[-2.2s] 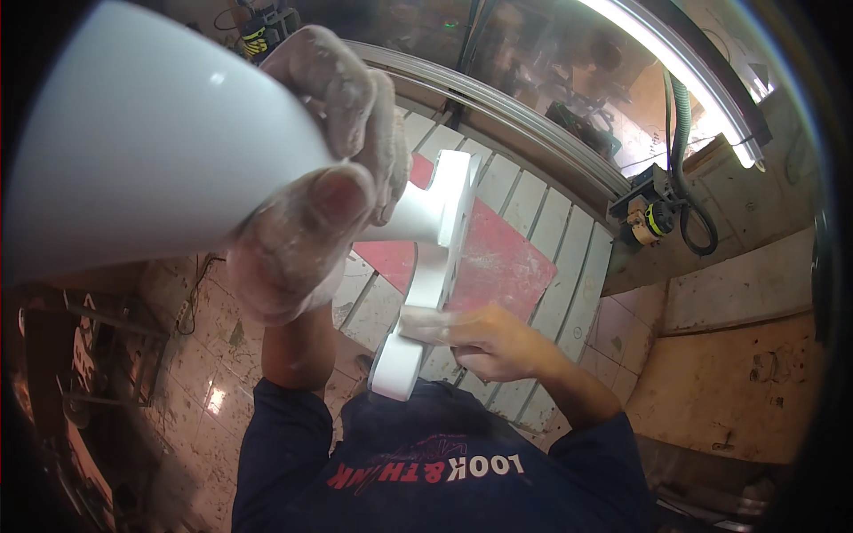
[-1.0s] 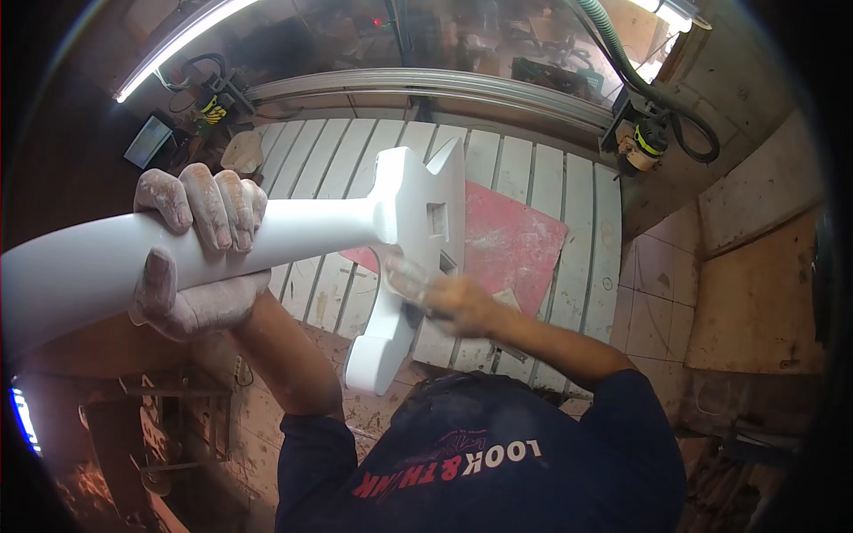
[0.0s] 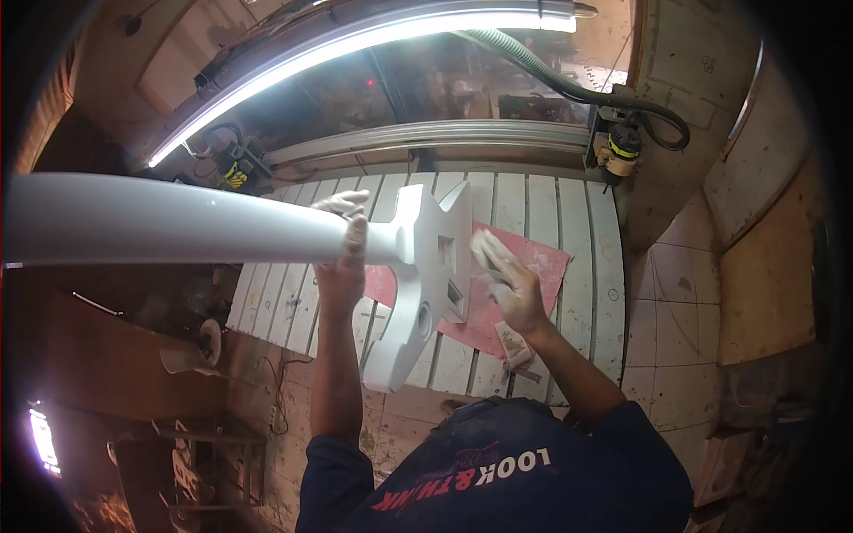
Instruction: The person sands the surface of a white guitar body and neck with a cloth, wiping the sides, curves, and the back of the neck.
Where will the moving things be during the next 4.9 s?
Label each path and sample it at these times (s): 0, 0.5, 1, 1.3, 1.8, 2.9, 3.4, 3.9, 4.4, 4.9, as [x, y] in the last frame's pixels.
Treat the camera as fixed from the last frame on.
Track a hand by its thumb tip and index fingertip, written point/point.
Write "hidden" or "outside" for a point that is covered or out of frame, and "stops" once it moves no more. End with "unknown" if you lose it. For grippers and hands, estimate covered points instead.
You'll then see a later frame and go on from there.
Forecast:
white guitar body with neck: [323, 237] [369, 254] [459, 335] [456, 335] [458, 312] [456, 316] [469, 316] [475, 312] [471, 312] [472, 288]
folded sanding cloth: [485, 253] [532, 304] hidden hidden hidden hidden [425, 148] [442, 129] [461, 129] [463, 125]
left hand: [362, 217]/[351, 205] [436, 266]/[411, 238] [475, 259]/[457, 229] [477, 278]/[455, 229] [467, 278]/[434, 242] [470, 302]/[429, 250] [461, 327]/[438, 273] [460, 312]/[434, 265] [453, 277]/[424, 236] [455, 273]/[440, 244]
right hand: [500, 287]/[484, 250] [532, 307]/[528, 289] [399, 304]/[452, 173] [404, 259]/[438, 160] [382, 252]/[406, 206] [378, 252]/[408, 200] [398, 260]/[435, 186] [406, 260]/[441, 181] [424, 258]/[452, 177] [432, 245]/[457, 166]

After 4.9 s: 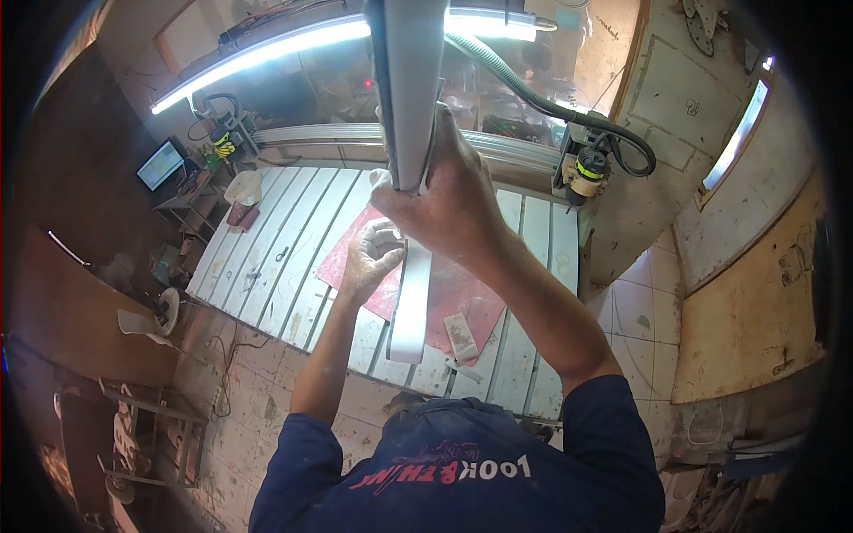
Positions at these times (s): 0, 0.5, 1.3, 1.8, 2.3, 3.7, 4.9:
white guitar body with neck: [416, 256] [421, 232] [402, 213] [406, 205] [408, 205] [407, 176] [486, 162]
folded sanding cloth: [421, 94] [423, 92] [419, 81] [422, 78] [422, 77] [520, 278] [589, 295]
left hand: [405, 250]/[397, 225] [411, 294]/[404, 255] [409, 354]/[418, 309] [419, 341]/[423, 306] [426, 318]/[427, 296] [425, 174]/[409, 159] [488, 197]/[460, 181]
right hand: [380, 190]/[410, 125] [400, 177]/[429, 119] [405, 161]/[417, 112] [408, 158]/[418, 105] [409, 157]/[419, 106] [512, 314]/[512, 274] [563, 319]/[560, 309]

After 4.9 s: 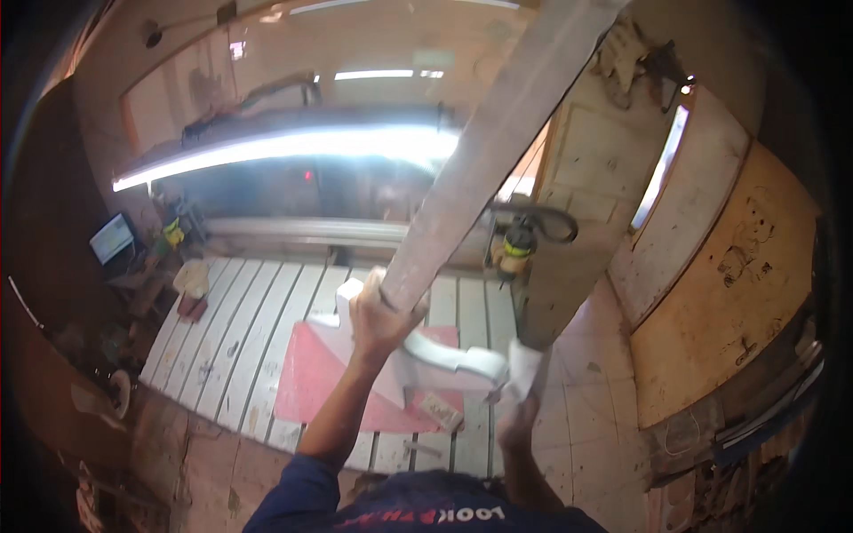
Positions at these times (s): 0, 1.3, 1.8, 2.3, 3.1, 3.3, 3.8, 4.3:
white guitar body with neck: [413, 266] hidden outside outside outside outside outside outside
folded sanding cloth: [522, 365] [441, 381] [429, 455] hidden outside outside outside outside
right hand: [502, 391]/[497, 383] [422, 414]/[431, 376] [428, 473]/[427, 444] outside outside outside outside outside

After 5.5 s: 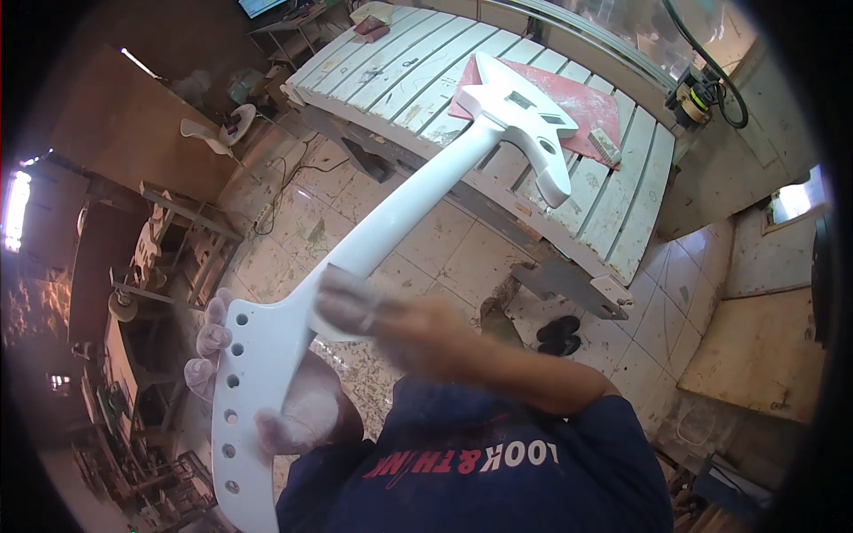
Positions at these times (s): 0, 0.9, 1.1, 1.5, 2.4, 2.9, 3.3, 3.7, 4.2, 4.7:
white guitar body with neck: [440, 176] [449, 171] [474, 154] [479, 167] [436, 207] [454, 206] [458, 204] [456, 203] [451, 213] [431, 222]
folded sanding cloth: [341, 304] [419, 234] [461, 191] [462, 190] [370, 324] [380, 335] [399, 336] [372, 426] [366, 420] [362, 361]
left hand: [255, 446]/[200, 363] [334, 387]/[238, 373] [349, 396]/[246, 378] [365, 388]/[257, 376] [373, 489]/[254, 377] [374, 498]/[256, 376] [381, 499]/[250, 376] [381, 509]/[251, 382] [388, 469]/[267, 380] [392, 491]/[265, 381]
right hand: [407, 277]/[376, 243] [456, 264]/[428, 242] [467, 229]/[432, 207] [462, 230]/[425, 208] [431, 359]/[371, 345] [420, 371]/[359, 341] [435, 373]/[377, 348] [424, 397]/[362, 384] [416, 395]/[353, 367] [402, 374]/[346, 346]

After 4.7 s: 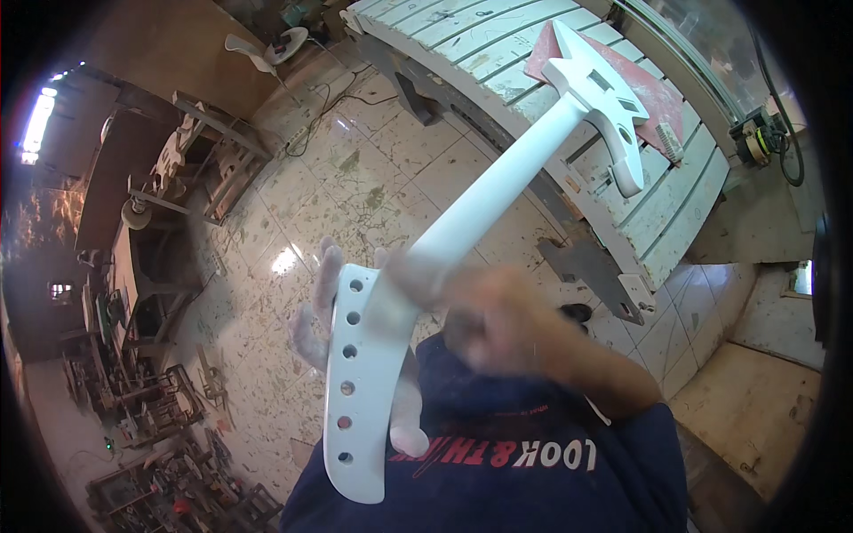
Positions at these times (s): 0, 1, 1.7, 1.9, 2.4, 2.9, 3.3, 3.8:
white guitar body with neck: [526, 156] [583, 162] [598, 176] [594, 170] [578, 166] [571, 160] [560, 151] [559, 146]
folded sanding cloth: [403, 293] [434, 276] [530, 199] [445, 278] [501, 207] [518, 207] [504, 199] [527, 182]
left hand: [405, 452]/[284, 294] [402, 465]/[312, 304] [425, 473]/[318, 317] [430, 467]/[308, 318] [421, 468]/[309, 323] [422, 465]/[306, 315] [418, 457]/[305, 310] [434, 449]/[317, 301]
right hand: [442, 318]/[390, 271] [481, 259]/[467, 220] [511, 247]/[501, 217] [491, 268]/[473, 234] [490, 271]/[468, 237] [507, 248]/[491, 209] [503, 249]/[485, 216] [517, 222]/[506, 189]

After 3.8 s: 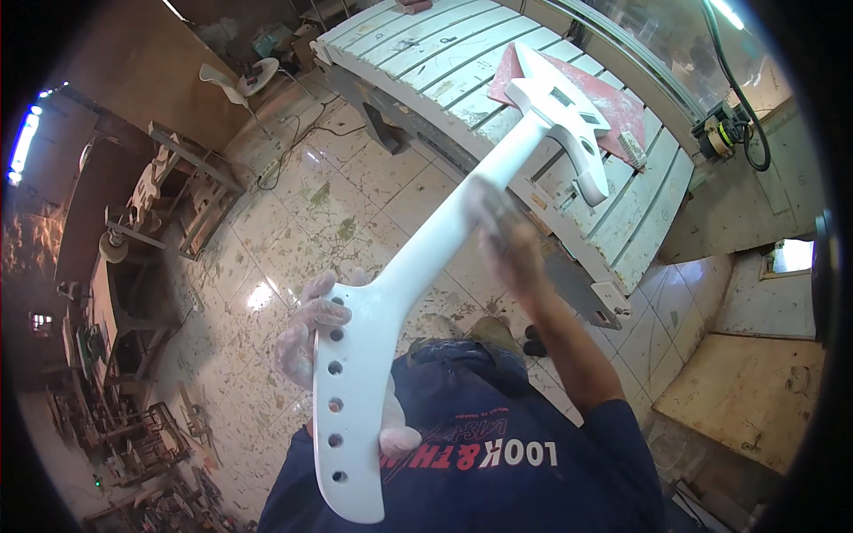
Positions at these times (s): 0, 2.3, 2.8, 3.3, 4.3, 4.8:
white guitar body with neck: [500, 165] [486, 199] [482, 195] [495, 185] [515, 150] [503, 144]
folded sanding cloth: [482, 203] [440, 280] [433, 280] [426, 280] [438, 259] [420, 252]
right hand: [477, 243]/[462, 212] [432, 296]/[429, 268] [430, 296]/[427, 273] [429, 291]/[425, 269] [463, 238]/[448, 209] [465, 248]/[434, 229]

